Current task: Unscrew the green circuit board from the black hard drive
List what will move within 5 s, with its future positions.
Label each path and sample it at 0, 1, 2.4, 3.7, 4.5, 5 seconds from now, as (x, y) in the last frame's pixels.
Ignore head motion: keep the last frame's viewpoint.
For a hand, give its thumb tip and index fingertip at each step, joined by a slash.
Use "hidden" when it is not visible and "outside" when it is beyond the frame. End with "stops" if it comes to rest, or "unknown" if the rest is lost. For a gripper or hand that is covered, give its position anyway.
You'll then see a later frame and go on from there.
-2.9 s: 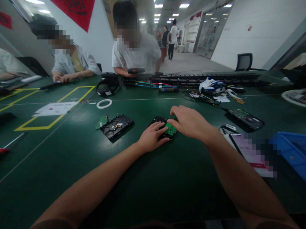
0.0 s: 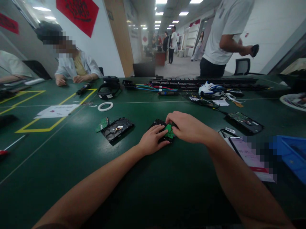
right hand: (174, 125)/(169, 124) (174, 124)/(172, 120) (171, 121)/(173, 119) (173, 121)/(175, 120) (171, 121)/(174, 119) (173, 125)/(168, 121)

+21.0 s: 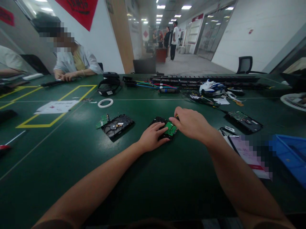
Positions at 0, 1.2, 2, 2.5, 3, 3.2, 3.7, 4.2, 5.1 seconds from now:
right hand: (172, 118)/(176, 117) (176, 123)/(171, 120) (174, 120)/(171, 117) (173, 121)/(171, 117) (174, 121)/(172, 118) (173, 122)/(171, 119) (172, 120)/(173, 117) (173, 119)/(175, 117) (173, 121)/(171, 116)

